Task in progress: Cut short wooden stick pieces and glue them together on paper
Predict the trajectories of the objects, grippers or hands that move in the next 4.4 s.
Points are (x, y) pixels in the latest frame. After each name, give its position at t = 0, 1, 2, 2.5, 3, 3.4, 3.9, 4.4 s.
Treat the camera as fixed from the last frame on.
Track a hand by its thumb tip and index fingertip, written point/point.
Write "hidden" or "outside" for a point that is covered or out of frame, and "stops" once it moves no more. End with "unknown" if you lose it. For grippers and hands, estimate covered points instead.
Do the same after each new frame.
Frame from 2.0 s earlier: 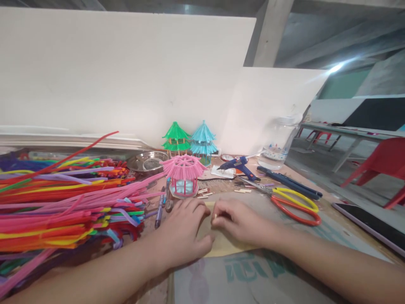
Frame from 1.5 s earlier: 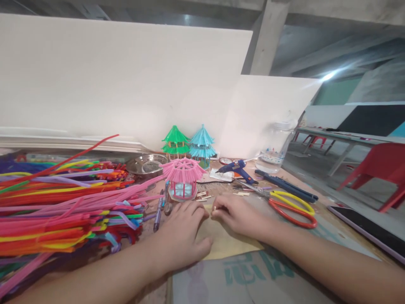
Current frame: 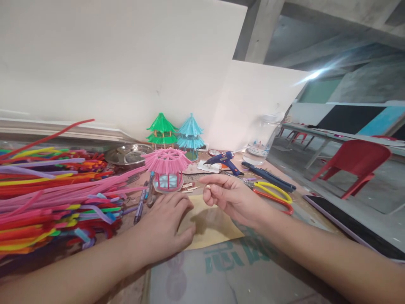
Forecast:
short wooden stick: (208, 187) (202, 202) (201, 204) (203, 200) (206, 194) (206, 194) (208, 185) (194, 186)
right hand: (211, 188)/(201, 183) (201, 205)/(203, 210) (201, 211)/(204, 218) (200, 215)/(203, 221) (204, 188)/(208, 197) (207, 191)/(208, 192) (206, 191)/(195, 191) (201, 184)/(192, 185)

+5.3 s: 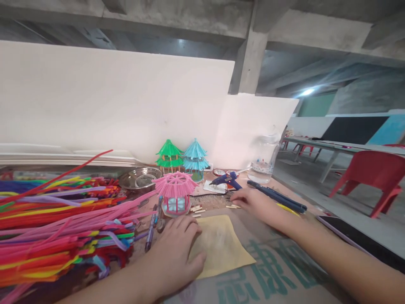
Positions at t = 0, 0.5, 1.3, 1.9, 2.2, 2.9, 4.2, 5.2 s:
short wooden stick: hidden hidden (224, 211) (225, 221) (217, 239) (218, 226) (214, 232) (214, 238)
left hand: (198, 254)/(202, 238) (202, 260)/(202, 239) (201, 251)/(204, 238) (205, 249)/(205, 236) (208, 255)/(205, 239) (208, 256)/(206, 237) (209, 261)/(207, 232) (209, 262)/(206, 234)
right hand: (235, 200)/(231, 204) (232, 206)/(231, 212) (225, 209)/(223, 218) (220, 220)/(224, 220) (218, 239)/(217, 243) (218, 225)/(217, 231) (217, 238)/(216, 249) (214, 242)/(216, 255)

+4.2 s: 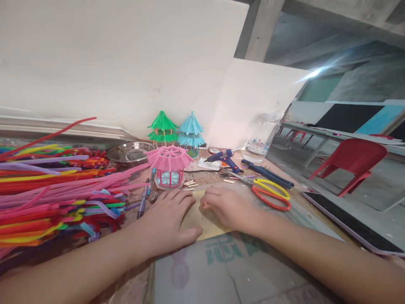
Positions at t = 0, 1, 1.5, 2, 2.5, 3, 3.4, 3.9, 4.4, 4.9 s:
short wooden stick: (204, 205) (204, 211) (206, 210) (205, 222) (205, 222) (204, 227) (212, 198) (213, 201) (215, 199) (207, 207)
left hand: (198, 230)/(197, 206) (198, 231)/(196, 208) (198, 231)/(197, 206) (193, 226)/(196, 203) stops
right hand: (206, 211)/(205, 220) (204, 214)/(204, 225) (206, 214)/(207, 224) (207, 219)/(204, 231) (205, 217)/(205, 229) (205, 219)/(204, 231) (209, 200)/(209, 204) (214, 204)/(210, 204) (207, 206)/(206, 202) (206, 209)/(206, 208)

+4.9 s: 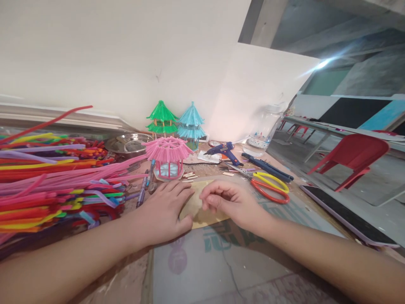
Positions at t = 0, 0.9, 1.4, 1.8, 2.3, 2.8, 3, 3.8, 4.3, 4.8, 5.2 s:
short wooden stick: (205, 197) (193, 208) (199, 214) (198, 214) (198, 214) (198, 214) (197, 216) (209, 190) (207, 194) (203, 197) (201, 203)
yellow sandpaper sheet: (201, 211) (195, 194) (196, 200) (201, 214) stops
right hand: (203, 198)/(203, 197) (195, 205)/(195, 214) (199, 209)/(199, 219) (201, 202)/(201, 212) (199, 207)/(199, 216) (197, 207)/(197, 215) (197, 207)/(197, 217) (207, 192)/(205, 191) (205, 197)/(203, 189) (200, 195)/(205, 196) (202, 202)/(200, 208)

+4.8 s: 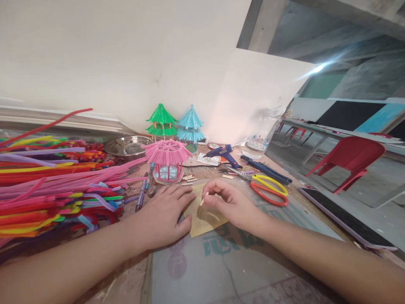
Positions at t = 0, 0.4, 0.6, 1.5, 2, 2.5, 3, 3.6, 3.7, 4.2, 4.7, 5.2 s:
short wooden stick: (203, 200) (200, 206) (198, 204) (203, 213) (200, 220) (201, 214) (211, 188) (205, 190) (206, 190) (201, 197) (200, 200) (199, 202)
left hand: (189, 214)/(197, 199) (188, 215)/(197, 200) (189, 215)/(198, 201) (190, 216)/(198, 199) (191, 216)/(197, 198) (189, 215)/(196, 198) (186, 217)/(195, 198) (187, 220)/(194, 202) (187, 218)/(195, 201) (194, 205)/(200, 202) (190, 201)/(194, 210) (194, 203)/(195, 208)
right hand: (200, 198)/(204, 199) (201, 205)/(200, 210) (198, 206)/(200, 214) (202, 210)/(205, 220) (199, 213)/(202, 222) (198, 213)/(203, 222) (211, 183)/(210, 195) (202, 189)/(202, 189) (203, 188)/(206, 193) (202, 191)/(196, 199) (196, 205)/(192, 201) (197, 195)/(198, 199)

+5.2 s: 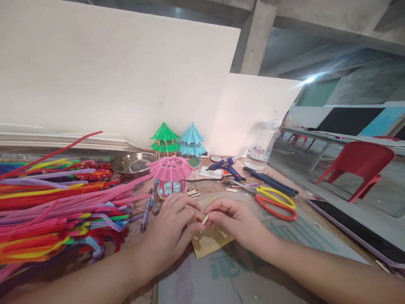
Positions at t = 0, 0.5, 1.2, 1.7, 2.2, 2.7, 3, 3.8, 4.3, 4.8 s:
short wooden stick: (206, 219) (204, 219) (204, 219) (206, 209) (207, 216) (205, 220) (210, 199) hidden hidden hidden
short wooden stick: hidden hidden hidden hidden hidden hidden hidden (232, 189) (230, 190) (218, 188)
left hand: (201, 220)/(202, 226) (201, 216)/(200, 219) (203, 218)/(197, 223) (200, 218)/(199, 214) (204, 220)/(202, 227) (205, 220)/(199, 226) (202, 229)/(202, 223) (197, 226)/(200, 225) (198, 225)/(202, 222) (198, 227)/(202, 222)
right hand: (204, 212)/(204, 216) (201, 228)/(206, 235) (208, 219)/(205, 225) (211, 208)/(206, 207) (206, 220)/(202, 213) (208, 218)/(205, 224) (216, 198)/(215, 201) (224, 175)/(217, 177) (232, 189)/(230, 193) (219, 192)/(213, 190)

